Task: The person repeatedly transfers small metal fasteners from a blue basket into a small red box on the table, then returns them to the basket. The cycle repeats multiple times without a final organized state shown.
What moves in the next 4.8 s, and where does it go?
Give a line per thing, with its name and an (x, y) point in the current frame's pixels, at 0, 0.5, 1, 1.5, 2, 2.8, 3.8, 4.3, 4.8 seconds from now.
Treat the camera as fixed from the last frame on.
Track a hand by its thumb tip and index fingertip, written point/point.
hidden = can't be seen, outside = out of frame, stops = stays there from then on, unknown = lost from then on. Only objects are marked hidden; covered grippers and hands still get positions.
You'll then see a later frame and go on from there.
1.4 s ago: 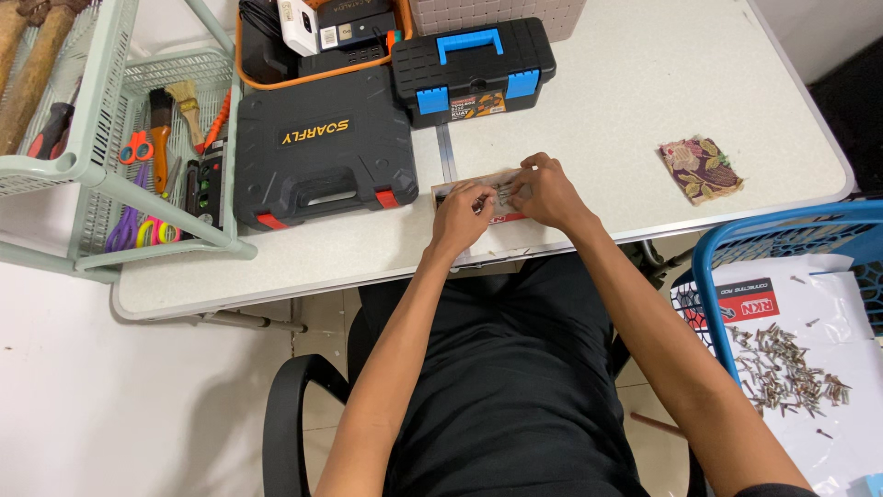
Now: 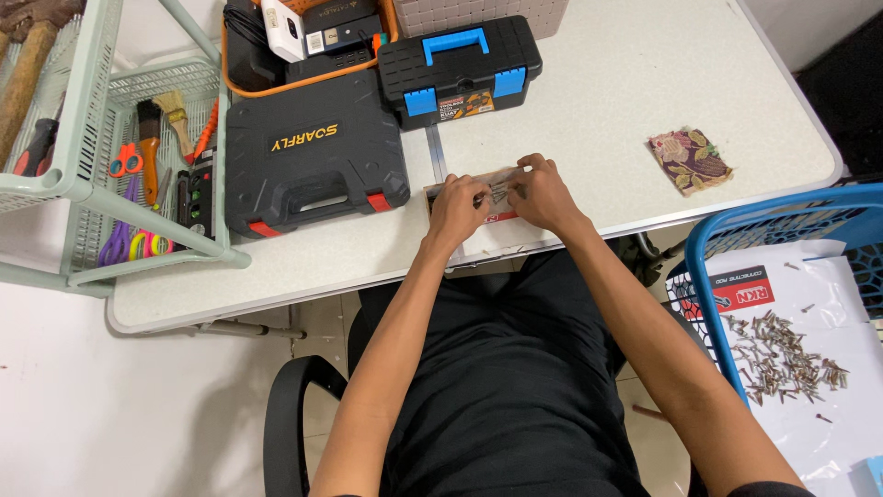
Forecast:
left hand: (486, 201)/(487, 196) (490, 199)/(497, 192) (494, 199)/(497, 192) (497, 199)/(497, 194) (500, 199)/(497, 197) (604, 210)/(598, 207) (734, 376)/(743, 354) (738, 385)/(737, 357) (751, 371)/(734, 357)
right hand: (515, 197)/(512, 187) (520, 197)/(512, 191) (521, 197)/(513, 189) (523, 199)/(516, 190) (525, 198)/(516, 190) (608, 224)/(609, 201) (734, 347)/(732, 336) (739, 365)/(731, 353) (791, 369)/(787, 356)

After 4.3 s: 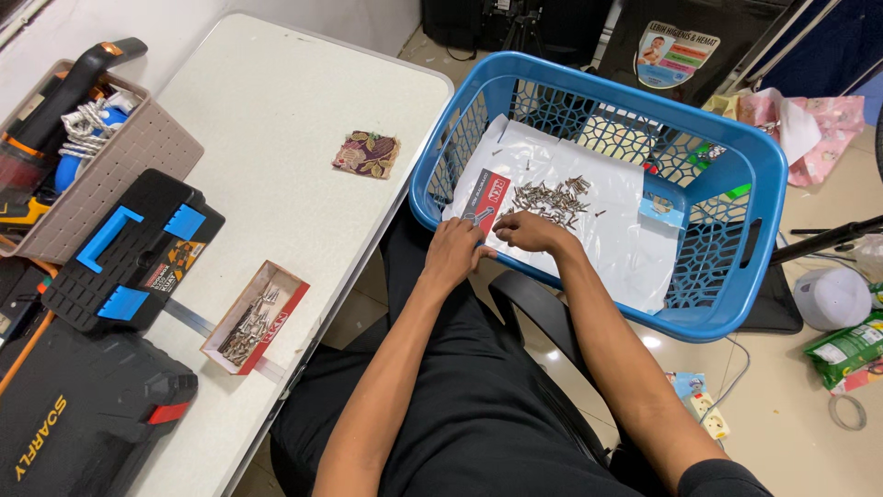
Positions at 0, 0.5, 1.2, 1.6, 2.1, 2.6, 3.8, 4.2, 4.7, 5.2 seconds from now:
small metal screw: hidden hidden hidden hidden hidden (545, 206) (416, 202) (361, 238) (294, 260) (248, 278)
left hand: (496, 254)/(482, 238) (493, 239)/(483, 239) (535, 224)/(533, 224) (542, 213)/(538, 213) (544, 208)/(539, 208) (528, 204)/(525, 203) (410, 206)/(409, 197) (353, 240)/(357, 239) (293, 267)/(295, 263) (248, 286)/(245, 278)
right hand: (501, 236)/(496, 232) (520, 210)/(515, 204) (562, 220)/(558, 219) (551, 218)/(550, 218) (549, 214)/(550, 213) (551, 217)/(550, 216) (423, 203)/(425, 201) (363, 237)/(365, 235) (298, 257)/(292, 251) (255, 278)/(250, 274)

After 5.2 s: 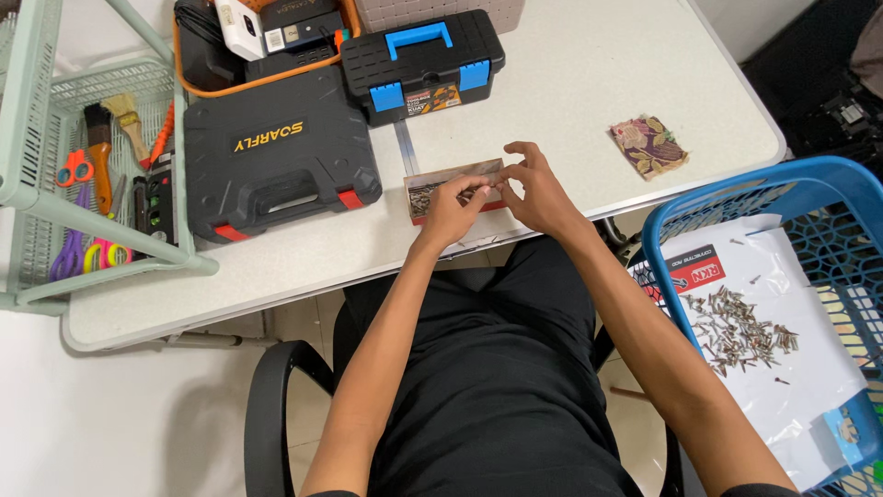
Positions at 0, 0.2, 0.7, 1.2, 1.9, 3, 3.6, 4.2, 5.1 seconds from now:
small red cardboard box of screws: (454, 192) (454, 192) (456, 190) (454, 189) (452, 187) (453, 191) (451, 189) (454, 191) (460, 210)
left hand: (488, 190)/(488, 181) (464, 185)/(467, 176) (458, 194)/(459, 177) (454, 193)/(455, 178) (454, 193)/(456, 178) (465, 192)/(460, 195) (461, 194)/(459, 199) (491, 188)/(492, 179) (587, 158)/(595, 144)
right hand: (500, 190)/(499, 183) (497, 180)/(493, 177) (489, 189)/(485, 184) (484, 189)/(479, 187) (486, 186)/(480, 177) (479, 194)/(483, 182) (480, 193)/(483, 180) (497, 178)/(496, 169) (601, 184)/(589, 159)

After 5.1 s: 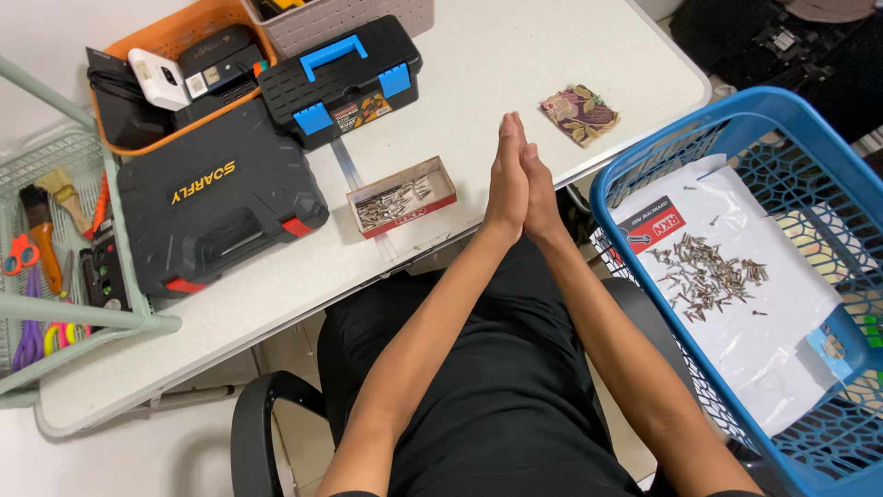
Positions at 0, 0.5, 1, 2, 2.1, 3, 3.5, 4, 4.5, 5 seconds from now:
small metal screw: hidden hidden hidden hidden hidden hidden (700, 246) (658, 226) (605, 197) (509, 180)
left hand: (504, 127)/(511, 112) (572, 185)/(565, 155) (646, 243)/(664, 226) (682, 292)/(683, 284) (683, 290)/(685, 281) (685, 292)/(681, 283) (702, 245)/(715, 235) (660, 226)/(665, 221) (602, 193)/(604, 189) (500, 184)/(501, 180)
right hand: (523, 148)/(510, 127) (685, 154)/(636, 124) (708, 233)/(710, 222) (695, 291)/(698, 292) (693, 296)/(693, 298) (684, 301)/(684, 299) (700, 253)/(694, 259) (656, 235)/(659, 240) (613, 203)/(612, 199) (516, 183)/(513, 175)

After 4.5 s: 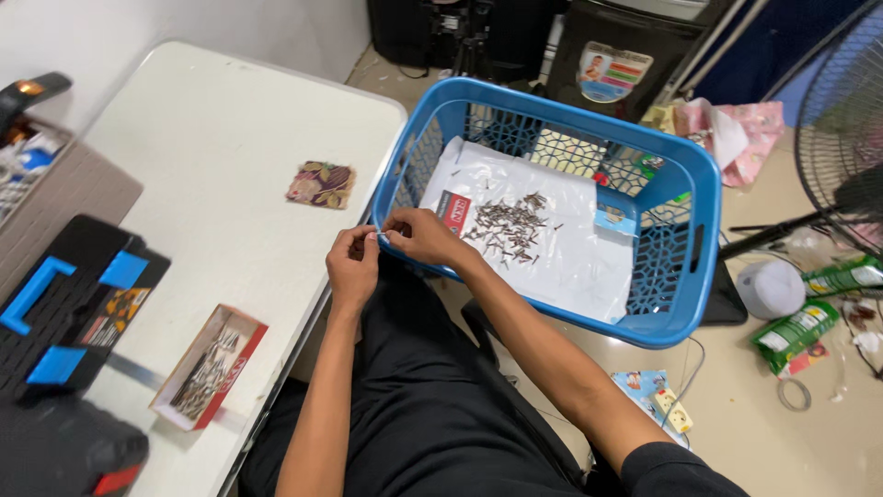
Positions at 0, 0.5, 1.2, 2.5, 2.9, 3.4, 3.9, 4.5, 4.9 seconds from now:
small red cardboard box of screws: (210, 367) (210, 367) (210, 367) (192, 347) (185, 351) (194, 343) stops
small metal screw: (379, 233) (290, 277) (221, 311) hidden hidden hidden hidden hidden hidden
left hand: (373, 233)/(374, 228) (287, 285)/(287, 280) (185, 341)/(178, 332) (192, 351)/(187, 341) (194, 347)/(186, 338) (224, 333)/(215, 324) stops
right hand: (389, 234)/(388, 230) (295, 277)/(291, 271) (234, 308)/(225, 306) (236, 319)/(227, 315) (214, 303)/(208, 298) (248, 321)/(235, 290) stops

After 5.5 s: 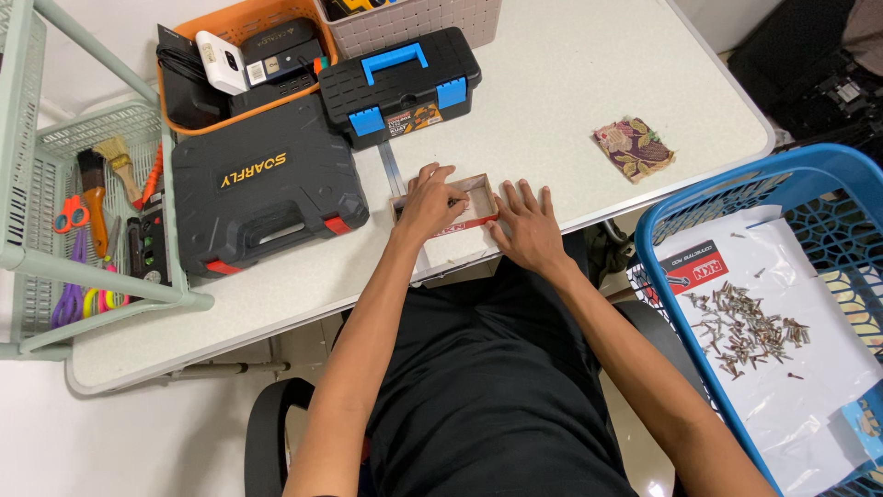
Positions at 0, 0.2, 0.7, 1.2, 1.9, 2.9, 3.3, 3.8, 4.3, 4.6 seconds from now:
small red cardboard box of screws: (446, 207) (447, 207) (446, 207) (439, 205) (439, 206) (437, 207) (432, 221) stops
left hand: (465, 208)/(467, 202) (463, 209)/(463, 202) (462, 201)/(464, 196) (453, 199)/(453, 196) (452, 201)/(450, 195) (444, 203)/(444, 197) (470, 212)/(473, 195) (515, 232)/(526, 218) (549, 255)/(553, 226) (547, 258)/(551, 228)
right hand: (494, 226)/(498, 196) (493, 225)/(499, 196) (493, 228)/(497, 198) (493, 226)/(494, 195) (492, 225)/(494, 197) (492, 226)/(495, 196) (495, 226)/(498, 198) (514, 249)/(513, 225) (556, 267)/(562, 232) (545, 281)/(562, 239)

